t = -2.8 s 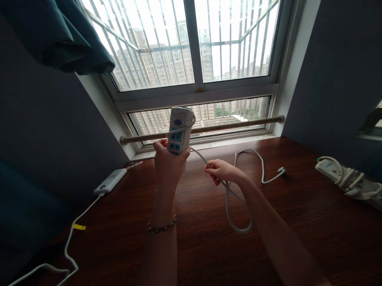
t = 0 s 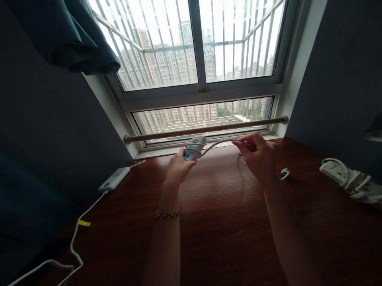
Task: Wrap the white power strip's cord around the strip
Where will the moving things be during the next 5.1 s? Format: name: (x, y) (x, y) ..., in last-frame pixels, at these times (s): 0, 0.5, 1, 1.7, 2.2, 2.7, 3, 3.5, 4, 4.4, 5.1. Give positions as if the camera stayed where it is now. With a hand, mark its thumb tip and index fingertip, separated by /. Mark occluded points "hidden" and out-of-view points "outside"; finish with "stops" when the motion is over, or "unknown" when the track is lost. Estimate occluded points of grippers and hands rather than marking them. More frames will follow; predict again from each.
white power strip with blue sockets and cord: (195, 149) (234, 190) (219, 150) (195, 141) (211, 157) (231, 192) (235, 174) (209, 148) (213, 146) (208, 137) (212, 142)
left hand: (196, 162)/(190, 150) (216, 198)/(229, 172) (215, 167)/(212, 149) (199, 151)/(187, 144) (211, 170)/(208, 156) (213, 207)/(226, 181) (217, 194)/(222, 155) (211, 150)/(212, 152) (214, 152)/(217, 156) (210, 151)/(207, 157) (203, 157)/(195, 145)
right hand: (234, 141)/(240, 144) (231, 144)/(237, 147) (222, 158)/(228, 161) (219, 157)/(221, 159) (222, 158)/(223, 159) (221, 174)/(224, 168) (223, 160)/(221, 155) (214, 159)/(213, 146) (217, 147)/(221, 142) (211, 164)/(216, 153) (222, 159)/(218, 149)

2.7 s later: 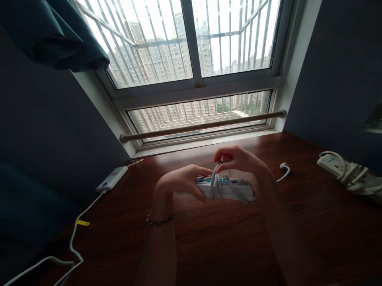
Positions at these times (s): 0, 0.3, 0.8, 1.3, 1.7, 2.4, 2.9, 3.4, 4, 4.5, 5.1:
white power strip with blue sockets and cord: (226, 188) (229, 171) (203, 145) (207, 142) (203, 134) (206, 139) (202, 144) (177, 130) (208, 169) (219, 195) (203, 134)
left hand: (207, 204)/(221, 178) (210, 191)/(216, 151) (205, 147)/(207, 149) (207, 148)/(212, 152) (204, 147)/(201, 154) (198, 154)/(189, 142) (192, 158)/(186, 143) (176, 147)/(159, 138) (193, 179)/(198, 161) (196, 198)/(207, 175) (199, 151)/(197, 147)
right hand: (216, 171)/(218, 165) (217, 157)/(215, 152) (208, 156)/(207, 143) (212, 143)/(216, 138) (206, 161)/(212, 150) (218, 155)/(213, 146) (204, 162)/(207, 150) (199, 187)/(196, 175) (225, 140)/(228, 142) (218, 154)/(220, 158) (209, 156)/(210, 162)

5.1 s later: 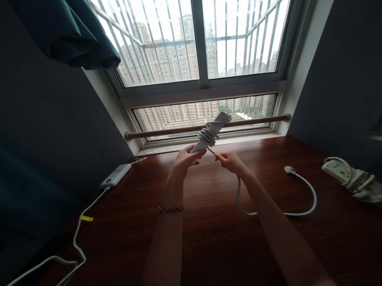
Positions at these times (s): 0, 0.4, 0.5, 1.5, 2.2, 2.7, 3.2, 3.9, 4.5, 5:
white power strip with blue sockets and cord: (209, 135) (200, 140) (201, 140) (217, 172) (234, 201) (212, 134) (170, 136) (222, 169) (255, 236) (235, 118)
left hand: (206, 151)/(203, 148) (199, 152)/(188, 146) (199, 152)/(188, 146) (205, 170)/(209, 165) (208, 198)/(223, 172) (206, 145)/(207, 149) unknown
right hand: (215, 157)/(215, 163) (215, 173)/(217, 155) (217, 170)/(218, 151) (220, 165)/(215, 150) (216, 167)/(211, 162) (217, 150)/(218, 149) (240, 147)/(242, 147) (239, 145)/(240, 148) (238, 148)/(246, 148) (219, 150)/(226, 154)

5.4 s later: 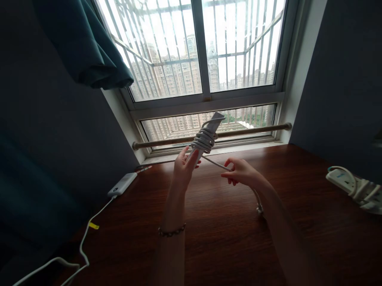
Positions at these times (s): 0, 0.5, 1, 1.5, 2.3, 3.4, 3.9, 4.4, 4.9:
white power strip with blue sockets and cord: (205, 137) (216, 147) (227, 177) (228, 186) (227, 184) hidden (193, 132) (214, 137) (215, 135)
left hand: (198, 150)/(192, 146) (212, 160)/(204, 145) (223, 182)/(227, 166) (217, 181)/(221, 178) (219, 185)/(222, 172) unknown
right hand: (221, 175)/(225, 169) (226, 161)/(223, 156) (218, 166)/(220, 169) (216, 161)/(221, 164) (222, 165)/(224, 164) (247, 148)/(243, 148) (215, 163)/(216, 152) (225, 153)/(225, 151) (218, 160)/(215, 160)

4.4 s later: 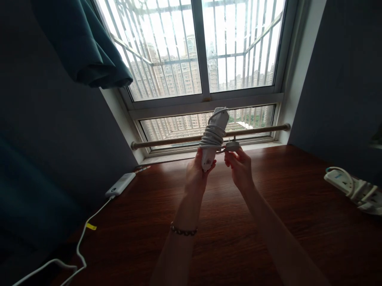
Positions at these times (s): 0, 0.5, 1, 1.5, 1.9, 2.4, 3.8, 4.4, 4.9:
white power strip with blue sockets and cord: (213, 137) (214, 135) (206, 140) (209, 139) (208, 138) (215, 139) (220, 132) (225, 190) (215, 192)
right hand: (225, 153)/(225, 151) (217, 160)/(214, 160) (216, 169)/(217, 169) (237, 147)/(231, 148) (231, 151)/(228, 154) (218, 164)/(221, 165) (227, 159)/(227, 160) (228, 208)/(234, 202) (222, 220)/(224, 209)

